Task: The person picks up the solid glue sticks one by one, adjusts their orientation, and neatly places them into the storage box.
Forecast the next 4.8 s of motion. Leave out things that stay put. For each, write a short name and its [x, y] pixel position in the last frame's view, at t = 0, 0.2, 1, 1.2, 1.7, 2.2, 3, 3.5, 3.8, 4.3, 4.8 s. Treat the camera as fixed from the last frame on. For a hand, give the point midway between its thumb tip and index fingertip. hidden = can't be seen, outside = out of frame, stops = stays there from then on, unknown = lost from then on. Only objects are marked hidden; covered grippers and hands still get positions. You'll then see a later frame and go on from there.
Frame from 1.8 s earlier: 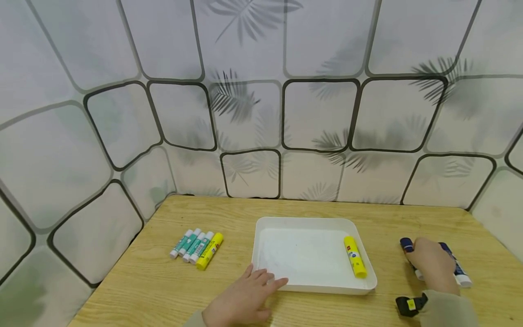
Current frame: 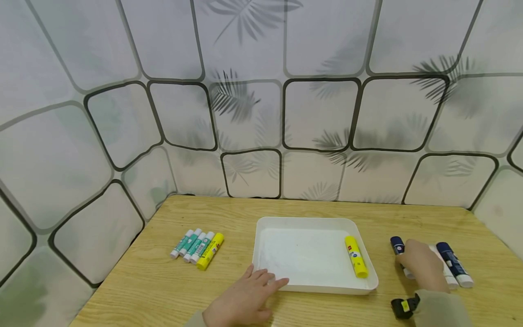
navy blue glue stick with white base: [403, 257] [402, 257] [397, 256] [397, 256] [396, 256] [394, 254] [387, 239] [379, 238] [376, 238] [365, 236] [350, 235]
right hand: [400, 258] [400, 259] [394, 258] [393, 258] [393, 258] [392, 256] [386, 239] [379, 237] [375, 238] [366, 236] [351, 234]

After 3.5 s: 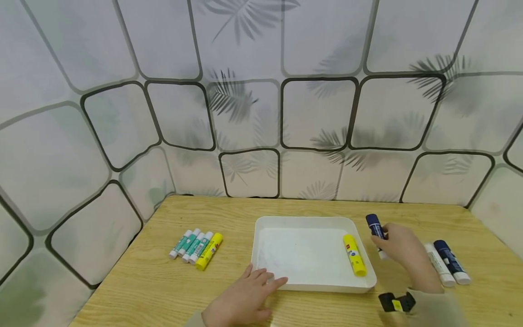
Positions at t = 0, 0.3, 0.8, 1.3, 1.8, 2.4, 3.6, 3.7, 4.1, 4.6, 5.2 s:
navy blue glue stick with white base: [378, 236] [374, 236] [363, 235] [348, 234] [346, 237] [340, 241] [333, 248] [334, 249] stops
right hand: [377, 236] [374, 236] [364, 234] [349, 233] [346, 236] [340, 241] [333, 251] [333, 252] [333, 254] [333, 253] [333, 249]

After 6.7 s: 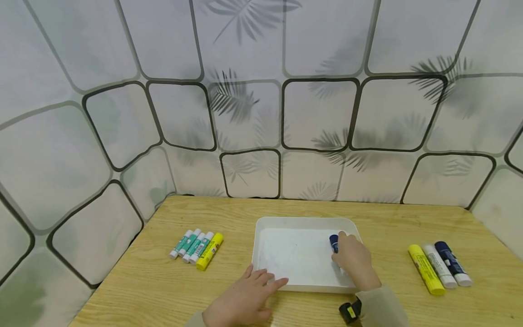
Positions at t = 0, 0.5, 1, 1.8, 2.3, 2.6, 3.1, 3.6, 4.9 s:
right hand: [339, 248] [340, 248] [342, 249] [342, 248] [342, 248] [342, 248] [341, 247] [340, 245] [349, 241]

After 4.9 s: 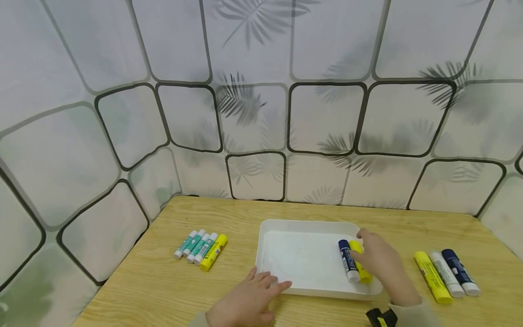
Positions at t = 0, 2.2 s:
right hand: [354, 246] [420, 267]

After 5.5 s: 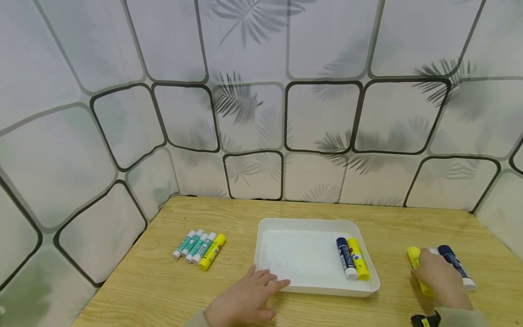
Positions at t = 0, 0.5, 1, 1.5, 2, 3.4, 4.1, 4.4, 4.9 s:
large yellow glue stick: [420, 271] [416, 260] [412, 249] [408, 238] [404, 229] [361, 222] [345, 238] [339, 242] [334, 251]

